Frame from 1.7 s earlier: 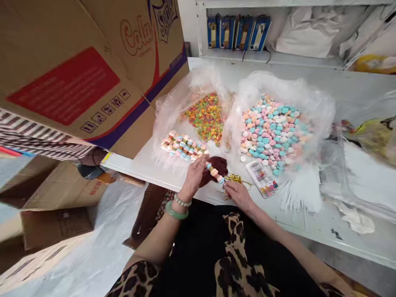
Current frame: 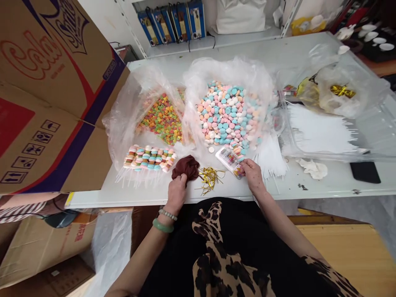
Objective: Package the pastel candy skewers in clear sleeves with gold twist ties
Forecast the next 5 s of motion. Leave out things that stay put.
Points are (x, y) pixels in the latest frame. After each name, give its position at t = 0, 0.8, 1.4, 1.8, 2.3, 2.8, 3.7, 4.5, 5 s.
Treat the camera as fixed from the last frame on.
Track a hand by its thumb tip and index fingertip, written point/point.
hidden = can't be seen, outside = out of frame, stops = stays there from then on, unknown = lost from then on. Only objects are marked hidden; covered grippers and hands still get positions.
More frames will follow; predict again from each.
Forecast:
pastel candy skewer: (232, 155) (240, 153) (241, 149) (205, 157) (210, 159) (209, 155) (205, 153) (205, 154) (199, 156)
clear printed sleeve: (229, 161) (230, 161) (229, 159) (195, 166) (192, 168) (194, 166) (196, 168) (193, 167) (192, 169)
left hand: (183, 182)/(186, 177) (183, 173)/(178, 172) (191, 182)/(187, 168) (205, 171)/(205, 170) (196, 162)/(199, 165) (193, 157)/(197, 159) (202, 165)/(198, 168) (204, 165)/(200, 166) (186, 157)/(184, 167)
right hand: (241, 163)/(241, 167) (241, 160)/(244, 165) (237, 161)/(243, 162) (206, 175)/(213, 175) (208, 176)/(213, 174) (206, 170)/(212, 171) (205, 168)/(210, 173) (203, 169)/(209, 171) (201, 173)/(206, 175)

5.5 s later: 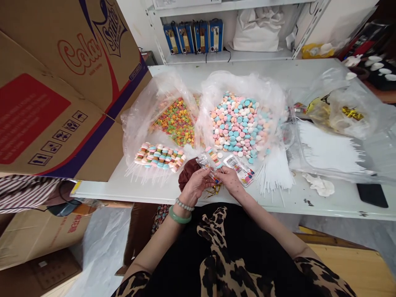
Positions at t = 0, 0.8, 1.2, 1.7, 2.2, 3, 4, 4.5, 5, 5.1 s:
pastel candy skewer: (215, 158) (222, 162) (214, 170) (212, 174) (212, 171) (207, 169) (205, 168) (204, 169) (207, 168) (207, 169)
clear printed sleeve: (206, 167) (195, 160) (193, 159) (197, 158) (195, 158) (194, 159) (192, 164) stops
left hand: (212, 167)/(213, 170) (191, 160)/(192, 161) (192, 159)/(192, 160) (204, 164)/(203, 159) (201, 164)/(199, 160) (202, 164)/(202, 163) (201, 163)/(202, 167) (192, 159)/(192, 161) (197, 163)/(197, 163) (198, 163)/(197, 164)
right hand: (213, 173)/(217, 176) (230, 176)/(235, 185) (226, 177)/(226, 182) (216, 184)/(216, 189) (225, 177)/(222, 181) (214, 180)/(211, 183) (218, 174)/(215, 173) (213, 176)/(214, 184) (218, 174)/(217, 178) (221, 173)/(218, 173)

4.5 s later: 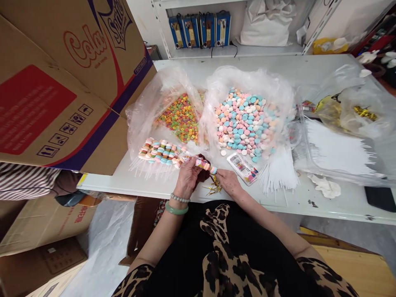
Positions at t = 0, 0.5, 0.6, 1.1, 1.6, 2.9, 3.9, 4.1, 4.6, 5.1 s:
clear printed sleeve: (192, 159) (195, 160) (195, 160) (197, 161) (198, 159) (202, 162) (199, 161) (202, 162) (201, 160) (201, 159)
left hand: (195, 156)/(195, 157) (201, 160)/(200, 160) (201, 160)/(200, 160) (204, 163)/(204, 162) (206, 162)/(208, 163) (215, 168)/(213, 168) (204, 161)/(204, 160) (209, 163)/(209, 162) stops
right hand: (216, 173)/(217, 181) (221, 172)/(219, 175) (224, 171)/(221, 170) (214, 175)/(214, 180) (212, 178)/(211, 181) unknown

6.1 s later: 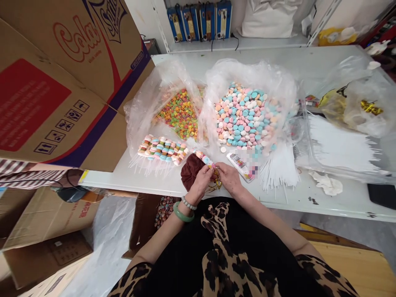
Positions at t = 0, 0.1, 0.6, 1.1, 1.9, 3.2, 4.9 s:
pastel candy skewer: (204, 158) (201, 157) (200, 159) (196, 163) (200, 163) (213, 162) (198, 181)
clear printed sleeve: (201, 156) (199, 156) (198, 157) (196, 161) (200, 161) (214, 160) (197, 184)
gold twist tie: hidden hidden hidden hidden hidden (222, 169) (203, 171)
left hand: (217, 166)/(217, 169) (213, 163)/(215, 167) (209, 165)/(215, 163) (206, 166)/(208, 166) (208, 174)/(207, 178) (214, 169)/(210, 175) unknown
right hand: (218, 169)/(212, 166) (216, 172)/(210, 171) (209, 170)/(213, 176) (206, 175)/(206, 177) (207, 174)/(208, 174) (226, 172)/(224, 172) (201, 171)/(205, 177)

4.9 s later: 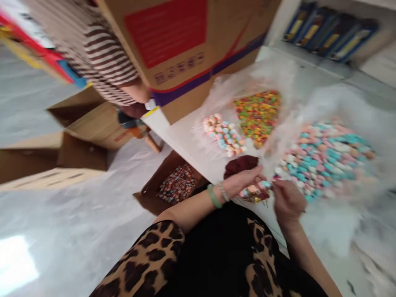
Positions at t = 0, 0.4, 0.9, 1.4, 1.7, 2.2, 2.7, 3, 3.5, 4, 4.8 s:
pastel candy skewer: (257, 188) (253, 195) hidden hidden hidden hidden hidden hidden hidden hidden hidden
gold twist tie: (270, 183) (258, 201) hidden hidden hidden hidden hidden hidden hidden hidden hidden
clear printed sleeve: hidden (301, 198) (301, 198) (291, 196) (306, 201) (266, 172) (206, 157) (212, 158) (271, 170) (285, 177) (278, 172)
pastel candy skewer: hidden hidden hidden (243, 150) (243, 150) (243, 150) (238, 148) (239, 152) (279, 162) (281, 162) (290, 167)
right hand: (272, 182)/(265, 188) (258, 193)/(255, 198) (277, 189)/(272, 189) (299, 200)/(294, 198) (311, 199)/(304, 199) (265, 179)/(261, 182) (222, 156)/(225, 157) (229, 163)/(231, 165) (270, 175)/(266, 181) (281, 182)/(276, 184) (284, 182)/(283, 182)

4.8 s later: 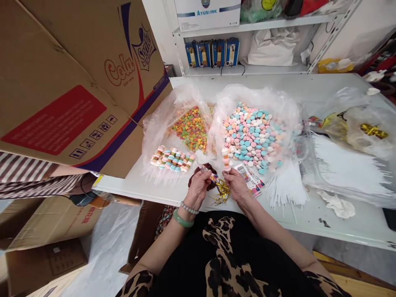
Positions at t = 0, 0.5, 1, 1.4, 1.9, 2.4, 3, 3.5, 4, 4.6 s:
clear printed sleeve: (208, 172) (206, 165) (207, 173) (208, 172) (201, 167) (192, 161) (197, 163) (198, 163) (192, 163) (196, 168)
pastel candy skewer: (226, 158) (226, 162) (218, 164) (218, 163) (222, 163) (214, 171) (212, 175) (211, 174) (208, 173) (208, 179)
left hand: (213, 170)/(210, 173) (214, 170)/(212, 170) (195, 164)/(197, 166) (212, 171)/(214, 174) (200, 165)/(201, 167) (191, 162)/(192, 164) (205, 167)/(205, 165) (208, 171)/(207, 168) (198, 165)/(200, 165) (202, 168)/(205, 166)
right hand: (223, 175)/(225, 174) (217, 178)/(219, 177) (214, 181)/(214, 179) (216, 176)/(216, 178) (227, 176)/(228, 182) (226, 181)/(222, 184) (219, 186)/(220, 188) (219, 184)/(219, 186) (219, 183)/(217, 185) (216, 192)/(218, 190)

